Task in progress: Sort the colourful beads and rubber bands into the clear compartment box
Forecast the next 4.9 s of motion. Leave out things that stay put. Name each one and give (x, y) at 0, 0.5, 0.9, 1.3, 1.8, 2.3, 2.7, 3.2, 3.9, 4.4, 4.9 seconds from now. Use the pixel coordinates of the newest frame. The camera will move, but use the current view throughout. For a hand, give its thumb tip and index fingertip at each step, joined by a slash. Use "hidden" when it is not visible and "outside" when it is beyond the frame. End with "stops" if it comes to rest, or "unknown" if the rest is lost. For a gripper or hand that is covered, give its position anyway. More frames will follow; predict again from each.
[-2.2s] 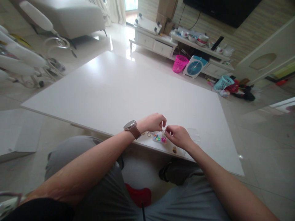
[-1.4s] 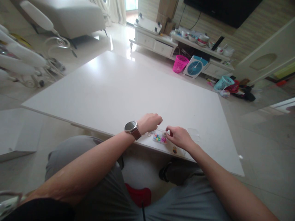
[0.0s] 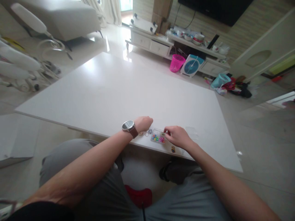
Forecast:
silvery blue ring band: (150, 131) (150, 132) (149, 130) (148, 129) (162, 126) (162, 128) (159, 130) (155, 131) hidden hidden hidden
left hand: (148, 125)/(148, 127) (149, 128)/(150, 130) (148, 131)/(148, 133) (148, 128)/(147, 130) (162, 127)/(162, 126) (160, 127)/(160, 128) (155, 123)/(156, 124) (155, 122)/(155, 123) (155, 123)/(155, 124) (152, 120)/(153, 120) (150, 120)/(151, 120)
right hand: (167, 134)/(165, 134) (167, 134)/(165, 135) (166, 135)/(165, 135) (166, 134)/(165, 134) (162, 128)/(161, 127) (165, 131)/(163, 130) (161, 131)/(160, 130) (158, 132)/(157, 133) (160, 132)/(158, 132) (161, 133)/(161, 135) (161, 134)/(161, 135)

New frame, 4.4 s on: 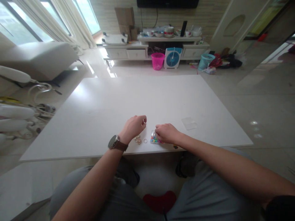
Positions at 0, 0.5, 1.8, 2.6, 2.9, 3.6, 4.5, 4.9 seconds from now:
bunch of golden ring bands: (138, 141) (138, 141) (138, 141) (138, 141) (138, 141) (138, 140) (140, 140) (151, 132)
left hand: (144, 124)/(146, 124) (143, 125)/(145, 125) (137, 133)/(138, 134) (133, 138)/(136, 135) (134, 139)/(135, 136) (137, 140)/(136, 136) (140, 141)/(141, 137) (149, 131)/(150, 132)

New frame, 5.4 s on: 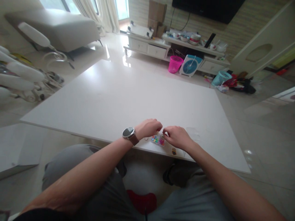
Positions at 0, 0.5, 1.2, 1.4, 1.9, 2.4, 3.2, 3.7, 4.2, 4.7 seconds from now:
thin pale ring band: (146, 138) (146, 138) (153, 130) (159, 131) hidden hidden hidden hidden hidden hidden
left hand: (156, 131)/(158, 132) (148, 126)/(150, 127) (151, 129)/(151, 130) (157, 128)/(158, 130) (156, 129)/(156, 129) (157, 141)/(161, 134) (159, 140)/(163, 129) (153, 139)/(155, 130) stops
right hand: (165, 134)/(165, 136) (162, 137)/(159, 134) (165, 134)/(163, 133) (166, 134)/(164, 133) (164, 136)/(164, 136) (178, 133)/(174, 127) (167, 130)/(165, 130) (166, 130)/(165, 130) (166, 130)/(165, 131) (160, 131)/(160, 131)

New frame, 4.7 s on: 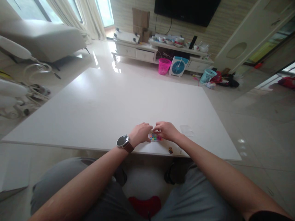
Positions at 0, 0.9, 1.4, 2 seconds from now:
clear plastic lid: (187, 131) (184, 129) (172, 124) (161, 129)
left hand: (150, 141)/(151, 133) (150, 140)/(150, 134) (150, 140)/(151, 133) (156, 136)/(154, 128)
right hand: (155, 132)/(154, 133) (180, 132)/(181, 125) (172, 128)/(169, 119) (161, 135)/(157, 125)

